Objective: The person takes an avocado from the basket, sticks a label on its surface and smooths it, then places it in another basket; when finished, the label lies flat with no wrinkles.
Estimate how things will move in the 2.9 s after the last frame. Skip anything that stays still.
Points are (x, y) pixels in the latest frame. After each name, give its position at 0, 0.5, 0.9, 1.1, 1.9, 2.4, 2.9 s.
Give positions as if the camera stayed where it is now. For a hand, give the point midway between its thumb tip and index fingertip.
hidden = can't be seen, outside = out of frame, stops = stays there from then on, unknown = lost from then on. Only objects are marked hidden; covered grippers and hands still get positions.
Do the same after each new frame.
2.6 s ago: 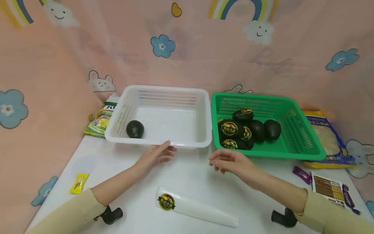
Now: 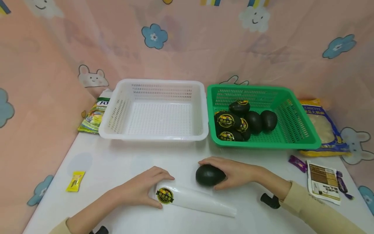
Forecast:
round black and yellow label: (165, 196) (182, 196) (190, 198) (201, 182) (210, 174) (209, 175) (211, 178)
white label backing strip: (197, 201) (206, 198) (212, 196) (215, 194) stops
left hand: (169, 194) (183, 199) (187, 202) (190, 195) (202, 177) (210, 176) (218, 181)
right hand: (207, 176) (195, 192) (199, 194) (208, 180) (217, 170) (215, 176) (248, 149)

